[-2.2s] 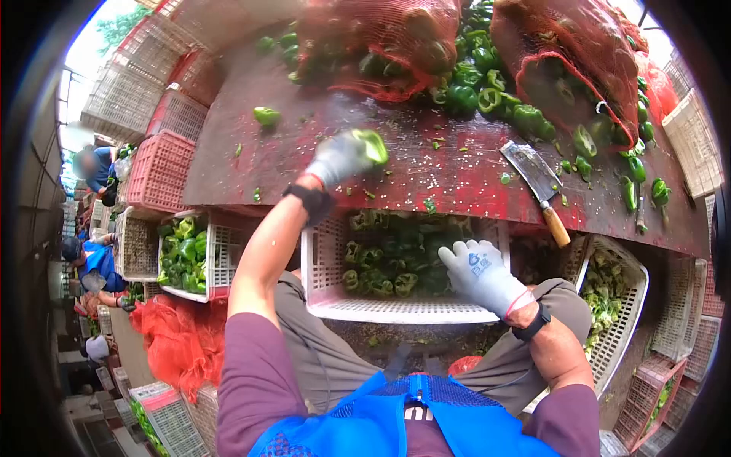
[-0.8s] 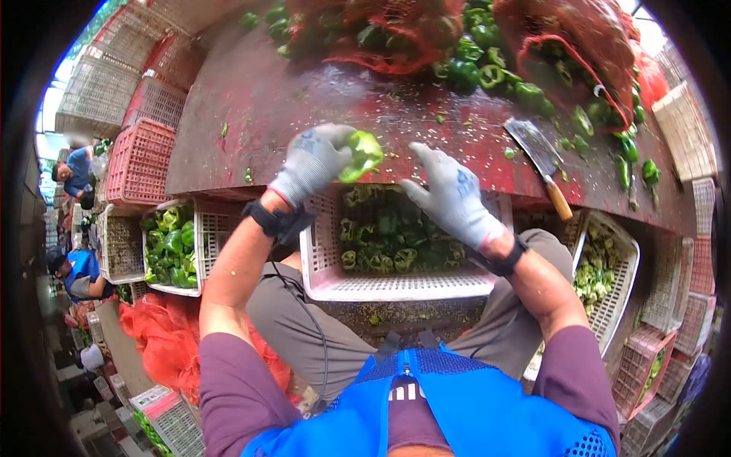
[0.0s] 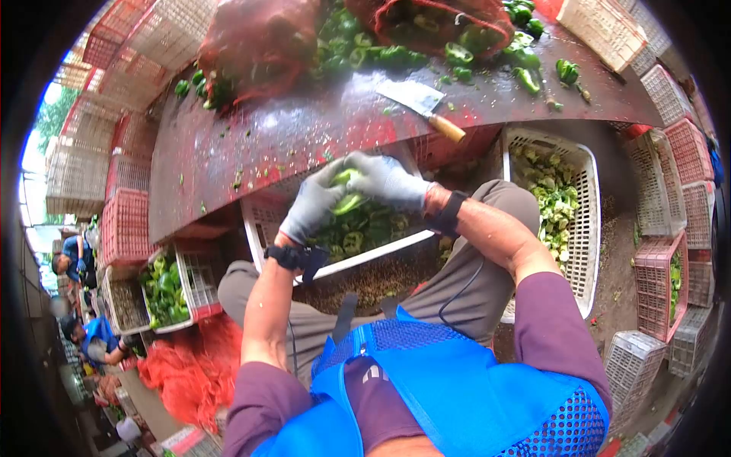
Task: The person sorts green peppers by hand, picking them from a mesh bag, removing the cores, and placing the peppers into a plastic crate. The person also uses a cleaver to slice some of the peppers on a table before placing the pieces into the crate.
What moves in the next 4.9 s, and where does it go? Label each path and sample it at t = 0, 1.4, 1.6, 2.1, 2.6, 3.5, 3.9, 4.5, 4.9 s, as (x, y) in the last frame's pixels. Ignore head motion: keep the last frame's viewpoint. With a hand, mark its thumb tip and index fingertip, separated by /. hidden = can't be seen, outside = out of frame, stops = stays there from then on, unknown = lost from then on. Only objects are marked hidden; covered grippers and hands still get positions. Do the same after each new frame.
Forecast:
cleaver with wooden handle: (418, 103) (418, 103) (418, 103) (418, 103) (418, 103) (418, 103) (418, 103) (361, 98) (328, 141)
green pepper: (458, 54) (447, 47) (353, 90) (310, 201) (343, 209) hidden hidden hidden hidden
large green pepper: (479, 40) (479, 40) (479, 40) (479, 40) (479, 40) (354, 82) (327, 142) stops
left hand: (351, 185)/(349, 159) (371, 217)/(369, 202) (323, 169)/(328, 161) (296, 182)/(294, 173) (354, 205)/(329, 180) (326, 151)/(338, 145) (319, 138)/(311, 137) stops
right hand: (355, 180)/(349, 168) (441, 55)/(439, 48) (369, 106)/(358, 95) (320, 211)/(320, 200) (476, 143)/(476, 123) (360, 90)/(351, 77) (353, 120)/(339, 91) (384, 126)/(379, 101) (358, 164)/(354, 150)

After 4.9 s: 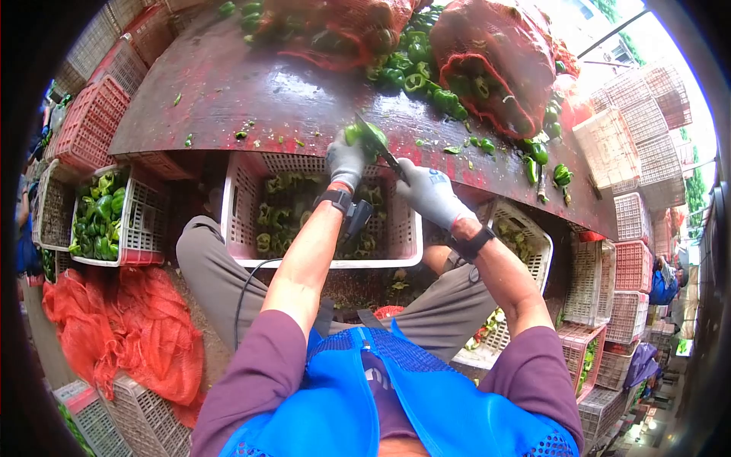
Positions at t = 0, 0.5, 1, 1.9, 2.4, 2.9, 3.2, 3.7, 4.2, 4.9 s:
cleaver with wooden handle: (379, 145) (357, 126) (455, 138) (453, 146) stops
large green pepper: (365, 141) (355, 138) (362, 139) (369, 138) (377, 137) (382, 133) (385, 137) (374, 178) (373, 204) hidden
green pepper: (445, 101) (445, 101) (445, 101) (445, 101) (445, 101) (445, 101) (445, 101) (445, 101) (442, 96) (377, 124)
left hand: (361, 136)/(351, 130) (347, 141)/(342, 134) (341, 142)/(339, 129) (354, 135)/(352, 120) (353, 127)/(347, 113) (387, 156)/(395, 130) (380, 157)/(386, 139) (360, 196)/(366, 183) (359, 215)/(359, 205) (354, 166)/(352, 170)
right hand: (403, 181)/(400, 166) (368, 152)/(374, 146) (465, 164)/(465, 149) (358, 114)/(356, 117) (405, 119)/(393, 107) (397, 139)/(396, 131) (396, 127)/(395, 131) (499, 168)/(500, 165) (445, 102)/(449, 85) (382, 121)/(387, 101)

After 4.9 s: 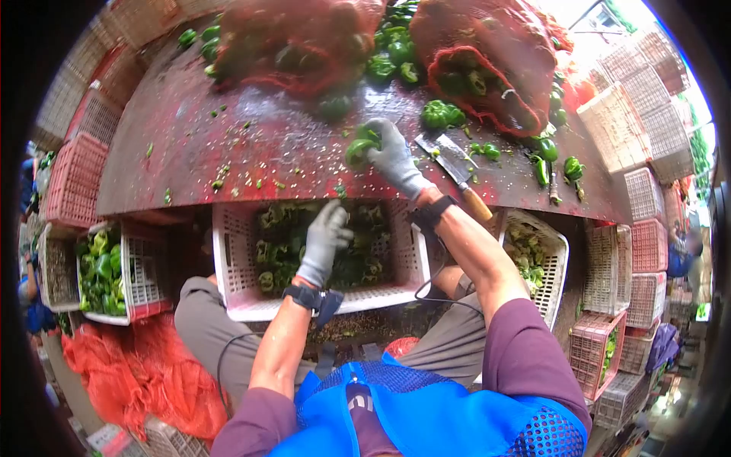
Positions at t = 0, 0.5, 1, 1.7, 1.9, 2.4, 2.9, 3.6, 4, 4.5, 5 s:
green pepper: (363, 146) (336, 200) (342, 220) hidden hidden hidden hidden hidden hidden hidden hidden
green pepper: (380, 69) (380, 69) (380, 69) (380, 69) (375, 70) (332, 155) (313, 229) (339, 303) hidden hidden hidden
green pepper: (332, 109) (332, 109) (332, 109) (332, 109) (332, 109) (332, 109) (332, 109) (332, 109) (341, 103) (362, 164) (352, 221)
left hand: (341, 208)/(342, 205) (310, 219)/(321, 209) (324, 252)/(325, 239) (340, 215)/(340, 203) (346, 219)/(347, 208) (299, 181)/(308, 171) (326, 219)/(318, 210) (346, 228)/(325, 194) (343, 111)/(340, 89) (346, 165)/(362, 151) (367, 221)/(372, 220)
right hand: (366, 147)/(368, 123) (347, 202)/(336, 194) (366, 225)/(355, 197) (409, 97)/(411, 79) (378, 75)/(369, 56) (328, 151)/(325, 149) (333, 235)/(322, 209) (412, 266)/(388, 230) (533, 266)/(531, 250) (386, 179)/(391, 141) (376, 231)/(351, 194)

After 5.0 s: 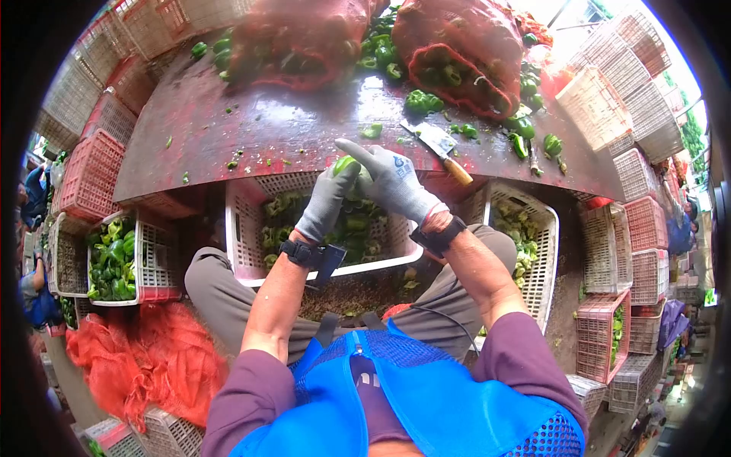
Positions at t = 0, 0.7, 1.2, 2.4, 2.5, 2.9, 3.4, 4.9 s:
green pepper: (345, 168) (373, 204) hidden hidden hidden hidden hidden hidden
green pepper: (423, 103) (423, 103) (419, 103) (325, 173) (327, 171) (327, 183) (326, 193) (344, 196)
left hand: (356, 164)/(361, 168) (377, 199)/(370, 172) (378, 175)/(368, 171) (330, 172)/(321, 163) (329, 171)/(324, 162) (334, 188)/(333, 175) (318, 201)/(324, 187) (314, 202)/(304, 189)
right hand: (365, 174)/(343, 141) (478, 202)/(475, 185) (427, 113)/(430, 87) (339, 161)/(338, 163) (340, 161)/(336, 163) (334, 171)/(337, 173) (338, 163)/(328, 171) (352, 176)/(345, 176)

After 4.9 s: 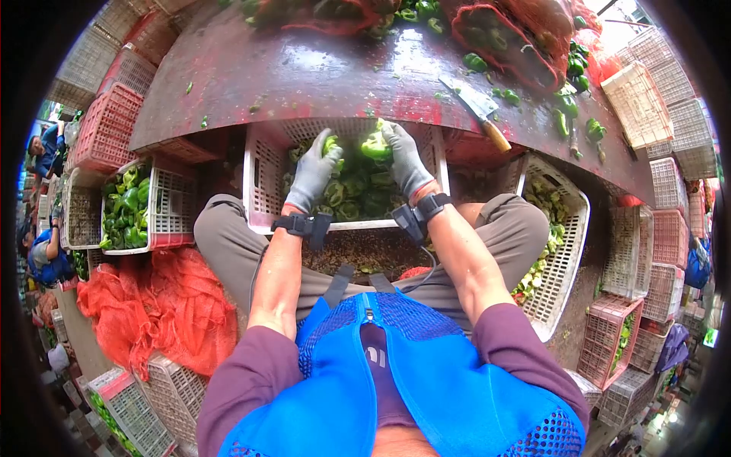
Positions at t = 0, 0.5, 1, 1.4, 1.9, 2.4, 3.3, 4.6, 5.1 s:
green pepper: (372, 146) (356, 147) (366, 150) (381, 147) (363, 142) hidden hidden hidden hidden
green pepper: (475, 63) (475, 63) (475, 63) (475, 63) (475, 63) (475, 63) (358, 103) (357, 154) (366, 157)
left hand: (339, 149)/(330, 135) (348, 141)/(351, 135) (359, 136)/(360, 123) (374, 128)/(380, 112) (367, 136)/(365, 117) (390, 167)/(387, 155) (339, 98)/(346, 83) (347, 135)/(350, 123) (357, 140)/(358, 140)
right hand: (382, 126)/(375, 124) (366, 149)/(364, 130) (369, 139)/(367, 136) (377, 162)/(377, 139) (521, 120)/(517, 111) (492, 79)/(493, 58) (362, 119)/(373, 93) (372, 144)/(365, 137) (382, 135)/(389, 129)

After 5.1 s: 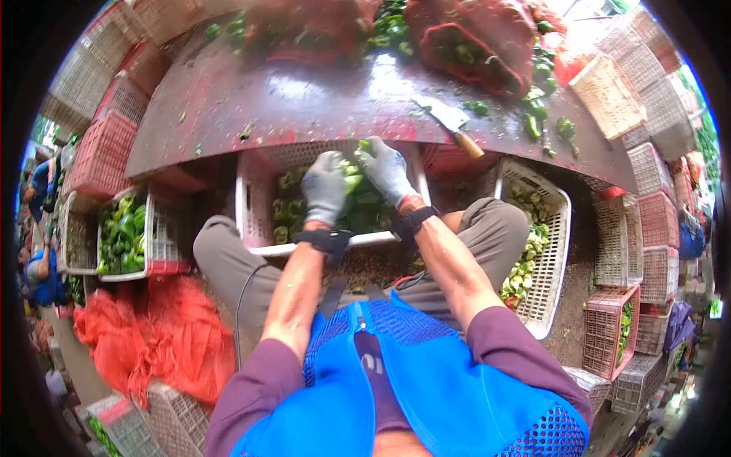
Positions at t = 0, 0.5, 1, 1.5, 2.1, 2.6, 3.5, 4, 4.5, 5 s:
green pepper: hidden hidden (451, 40) (355, 104) hidden hidden hidden hidden hidden hidden
green pepper: hidden hidden hidden hidden (462, 49) (393, 59) (334, 171) (334, 164) (334, 172) hidden
left hand: (339, 158)/(340, 158) (367, 191)/(361, 182) (370, 196)/(369, 188) (337, 122)/(350, 117) (366, 179)/(368, 181) (346, 151)/(367, 159) (319, 149)/(331, 145) (336, 161)/(329, 150) (345, 177)/(327, 153) (337, 111)/(329, 89)
right hand: (361, 153)/(367, 147) (493, 137)/(491, 120) (438, 55)/(431, 48) (353, 104)/(346, 106) (454, 53)/(470, 53) (407, 72)/(403, 66) (347, 176)/(333, 149) (336, 159)/(332, 148) (491, 148)/(493, 133) (383, 25)/(381, 15)

